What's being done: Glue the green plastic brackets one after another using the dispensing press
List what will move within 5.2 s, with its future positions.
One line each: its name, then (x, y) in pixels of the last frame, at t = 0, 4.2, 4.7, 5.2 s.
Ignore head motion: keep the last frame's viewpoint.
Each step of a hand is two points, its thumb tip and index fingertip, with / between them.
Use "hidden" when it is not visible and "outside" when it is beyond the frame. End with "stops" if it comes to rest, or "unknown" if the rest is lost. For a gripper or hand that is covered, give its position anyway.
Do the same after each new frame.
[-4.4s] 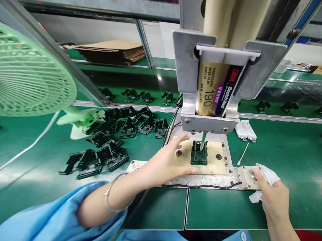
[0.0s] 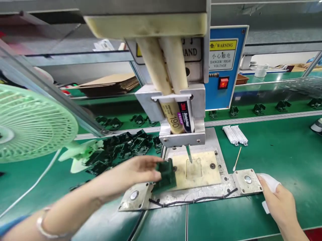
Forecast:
white wiping cloth: (270, 185) (249, 168) (263, 180) (268, 181)
green plastic bracket: (165, 175) hidden (195, 167) (195, 167)
right hand: (257, 178)/(264, 196) (237, 162)/(238, 166) (249, 174)/(252, 175) (251, 175)/(259, 176)

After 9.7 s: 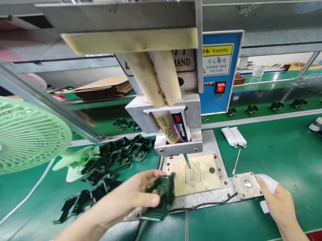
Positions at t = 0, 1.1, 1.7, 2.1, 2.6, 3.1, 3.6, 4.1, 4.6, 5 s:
white wiping cloth: (268, 185) (262, 182) (262, 183) (262, 182) (263, 181) (265, 181) (268, 182) stops
green plastic bracket: (160, 197) (191, 173) stops
right hand: (258, 178)/(255, 181) (250, 176)/(250, 177) (248, 177)/(252, 181) (248, 177)/(254, 180) (249, 177)/(254, 179) (250, 178)/(255, 180) (253, 177)/(259, 175) (254, 177)/(260, 174) (254, 178)/(260, 175) (253, 178)/(260, 180)

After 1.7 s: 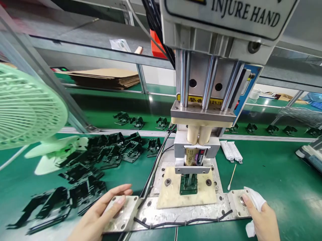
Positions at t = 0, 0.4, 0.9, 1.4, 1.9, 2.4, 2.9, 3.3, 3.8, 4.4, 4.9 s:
white wiping cloth: (256, 202) (256, 202) (257, 201) (258, 201) (262, 202) (264, 202) (263, 202) (262, 203) (263, 204) (262, 204) outside
green plastic bracket: (189, 184) (189, 184) (189, 184) (189, 184) (189, 184) (189, 184) (189, 184) (189, 184) (189, 184) (190, 188) outside
left hand: (124, 194)/(127, 186) (127, 194)/(129, 188) (125, 196)/(129, 189) (127, 197)/(129, 190) (134, 196)/(131, 191) (138, 196)/(133, 190) (136, 196)/(132, 190) (133, 196)/(131, 190) (146, 199)/(141, 179) (197, 189)/(190, 181) outside/(187, 221)
right hand: (243, 194)/(245, 200) (243, 194)/(247, 198) (244, 194)/(247, 197) (244, 195)/(248, 198) (248, 195)/(253, 194) (249, 195)/(254, 192) (249, 196)/(253, 194) (248, 196)/(253, 199) (248, 197)/(254, 198) (246, 198)/(253, 198) outside

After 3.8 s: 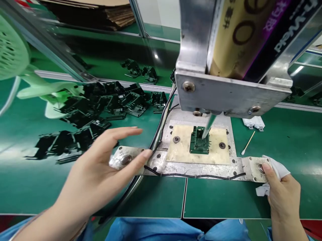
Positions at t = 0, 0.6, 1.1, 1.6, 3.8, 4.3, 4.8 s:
white wiping cloth: (276, 171) (274, 171) (271, 219) outside hidden hidden (272, 173)
green plastic bracket: (200, 141) (201, 149) (197, 213) outside hidden hidden hidden
left hand: (149, 153)/(142, 132) (210, 152)/(200, 142) outside/(198, 182) outside/(216, 233) unknown
right hand: (262, 163)/(264, 164) (258, 164)/(262, 164) (251, 206)/(258, 209) outside unknown

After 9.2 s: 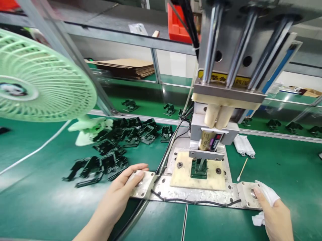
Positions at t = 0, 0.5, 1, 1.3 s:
left hand: (146, 170)/(146, 167) (148, 171)/(147, 167) (157, 171)/(152, 157) (197, 184)/(193, 153)
right hand: (253, 188)/(256, 193) (255, 188)/(260, 194) (257, 190)/(263, 192) (256, 190)/(262, 193)

